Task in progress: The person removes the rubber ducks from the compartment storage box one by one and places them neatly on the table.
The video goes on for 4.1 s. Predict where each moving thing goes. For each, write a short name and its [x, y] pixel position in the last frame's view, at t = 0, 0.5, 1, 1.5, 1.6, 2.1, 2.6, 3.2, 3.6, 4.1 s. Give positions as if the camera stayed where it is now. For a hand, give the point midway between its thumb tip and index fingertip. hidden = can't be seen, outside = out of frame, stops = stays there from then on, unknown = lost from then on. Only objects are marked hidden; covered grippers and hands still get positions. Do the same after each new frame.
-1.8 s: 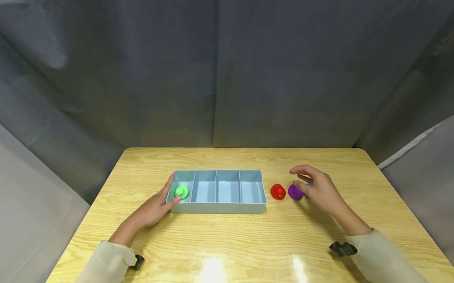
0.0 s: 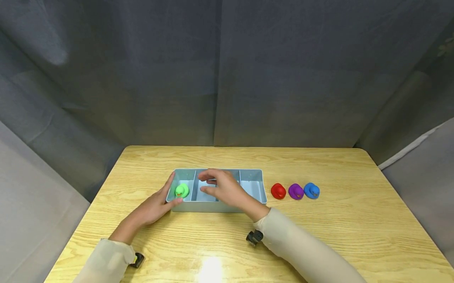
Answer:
green rubber duck: [182, 191] [182, 191] [182, 191] [181, 191] [180, 191] [180, 191] [180, 190] [183, 184] [185, 180] [194, 178]

